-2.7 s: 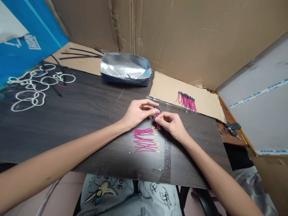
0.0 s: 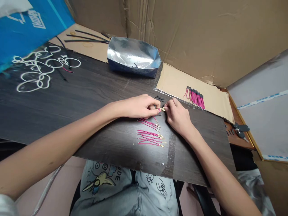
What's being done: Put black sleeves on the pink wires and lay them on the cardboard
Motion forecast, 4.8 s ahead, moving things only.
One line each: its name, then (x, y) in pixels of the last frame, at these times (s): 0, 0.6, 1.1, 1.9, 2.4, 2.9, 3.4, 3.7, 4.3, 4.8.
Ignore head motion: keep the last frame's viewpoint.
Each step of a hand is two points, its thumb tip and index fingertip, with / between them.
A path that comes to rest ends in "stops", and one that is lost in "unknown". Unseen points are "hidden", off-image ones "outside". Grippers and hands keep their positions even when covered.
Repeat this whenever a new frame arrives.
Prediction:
left hand: (160, 114)/(155, 117) (160, 110)/(157, 114) (160, 112)/(158, 114) (161, 111)/(159, 113) (163, 110)/(159, 113) (163, 110)/(160, 112) (162, 111)/(158, 113) (163, 111)/(159, 114) (165, 112)/(161, 114) (167, 114)/(164, 116)
right hand: (166, 107)/(165, 109) (168, 108)/(165, 109) (168, 110)/(165, 111) (167, 109)/(164, 112) (169, 108)/(166, 111) (169, 109)/(167, 111) (167, 111)/(165, 111) (166, 110)/(169, 110) (170, 111)/(173, 110) (173, 111)/(172, 113)

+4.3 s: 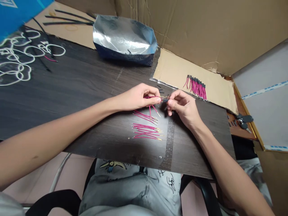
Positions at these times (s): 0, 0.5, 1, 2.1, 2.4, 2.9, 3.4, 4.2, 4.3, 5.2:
bunch of pink wires with black sleeves: (153, 99) (155, 101) (152, 97) (150, 98) (150, 100) (152, 100) (154, 103) (157, 107) stops
left hand: (162, 103)/(157, 106) (164, 105)/(161, 109) (163, 96)/(156, 100) (160, 100)/(156, 105) (160, 104)/(156, 107) (160, 103)/(157, 107) (156, 99)/(162, 101) (159, 106)/(169, 91) (159, 106)/(169, 92) (160, 108)/(170, 92)
right hand: (167, 103)/(171, 101) (170, 102)/(169, 104) (168, 98)/(169, 96) (170, 97)/(168, 100) (167, 99)/(166, 103) (170, 96)/(169, 93) (168, 96)/(170, 98) (163, 101)/(163, 104) (163, 101)/(164, 104) (161, 104)/(163, 106)

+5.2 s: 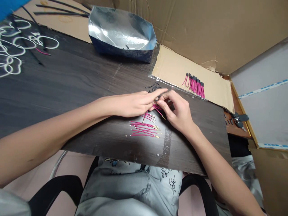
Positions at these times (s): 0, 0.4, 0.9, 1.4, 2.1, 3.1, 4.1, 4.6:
bunch of pink wires with black sleeves: (157, 107) (154, 102) (153, 103) (150, 85) (150, 82) (148, 82) (151, 84) (155, 94)
single pink wire: hidden hidden hidden (151, 101) (157, 94) (156, 95) (156, 94) (155, 101)
left hand: (158, 106)/(169, 90) (155, 107)/(169, 87) (154, 108)/(170, 89) (152, 92)/(162, 77) (150, 90)/(156, 74) (150, 89)/(156, 72) (150, 94)/(159, 76) (154, 96)/(165, 82)
right hand: (159, 101)/(161, 104) (157, 101)/(158, 103) (159, 98)/(157, 100) (164, 95)/(162, 89) (168, 98)/(165, 97) (165, 100)/(162, 100) stops

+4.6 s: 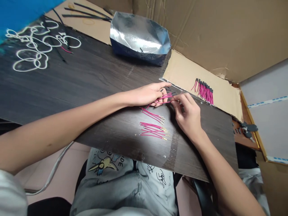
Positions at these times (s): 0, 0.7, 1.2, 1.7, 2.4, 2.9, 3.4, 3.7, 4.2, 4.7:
bunch of pink wires with black sleeves: (166, 97) (172, 97) (170, 95) (160, 79) (170, 93) (173, 101) (176, 103) (173, 105) (173, 102) (174, 103)
single pink wire: (166, 103) hidden hidden (176, 91) (177, 105) hidden hidden hidden hidden hidden
left hand: (165, 98)/(175, 86) (172, 102)/(182, 91) (173, 98)/(180, 90) (162, 84)/(166, 73) (170, 98)/(179, 86) (173, 103)/(180, 89) (176, 105)/(186, 90) (173, 107)/(183, 90) (173, 105)/(173, 111) (176, 106)/(168, 110)
right hand: (174, 102)/(171, 104) (175, 99)/(182, 89) (174, 103)/(172, 100) (181, 99)/(179, 97) (184, 96)/(181, 89) (182, 97)/(180, 95) (188, 96)/(179, 98) (180, 98)/(176, 102) (177, 99)/(176, 101) (182, 97)/(174, 99)

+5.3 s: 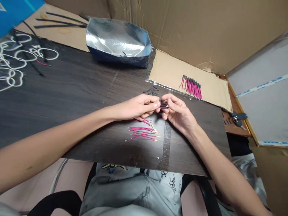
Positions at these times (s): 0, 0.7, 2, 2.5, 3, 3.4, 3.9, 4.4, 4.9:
bunch of pink wires with black sleeves: (161, 106) (163, 105) (161, 104) (160, 94) (157, 94) (157, 94) (200, 89) (198, 92) hidden
left hand: (164, 106)/(156, 112) (167, 107)/(157, 112) (166, 104)/(157, 111) (165, 93)/(165, 102) (164, 94)/(158, 104) (162, 94)/(161, 101) (157, 99)/(164, 97) (151, 98)/(153, 100) (155, 103)/(158, 97)
right hand: (166, 100)/(162, 100) (169, 103)/(162, 102) (168, 100)/(162, 101) (155, 105)/(155, 106) (157, 103)/(156, 106) (157, 102)/(156, 107) (201, 92)/(201, 95) (200, 89)/(200, 92) (162, 103)/(163, 105)

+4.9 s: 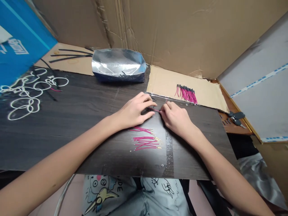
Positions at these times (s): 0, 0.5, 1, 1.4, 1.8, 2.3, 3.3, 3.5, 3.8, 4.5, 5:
bunch of pink wires: (142, 129) (142, 129) (148, 124) (151, 115) (153, 113) (146, 105) (142, 104) (143, 105) stops
left hand: (155, 113)/(157, 107) (151, 110)/(151, 111) (148, 119)/(144, 122) (151, 117)/(150, 120) (153, 115)/(150, 120) (152, 108)/(147, 113) (146, 107)/(144, 112) (148, 108)/(146, 112) (148, 109)/(146, 112) (149, 110)/(147, 113) (151, 110)/(148, 114)
right hand: (161, 111)/(163, 113) (155, 116)/(157, 118) (153, 125)/(155, 125) (156, 117)/(158, 119) (156, 112)/(157, 113) (158, 107)/(157, 108) (157, 106)/(155, 108) (155, 107)/(156, 107) (155, 107)/(156, 105) (154, 109)/(156, 106) (153, 108)/(156, 107)

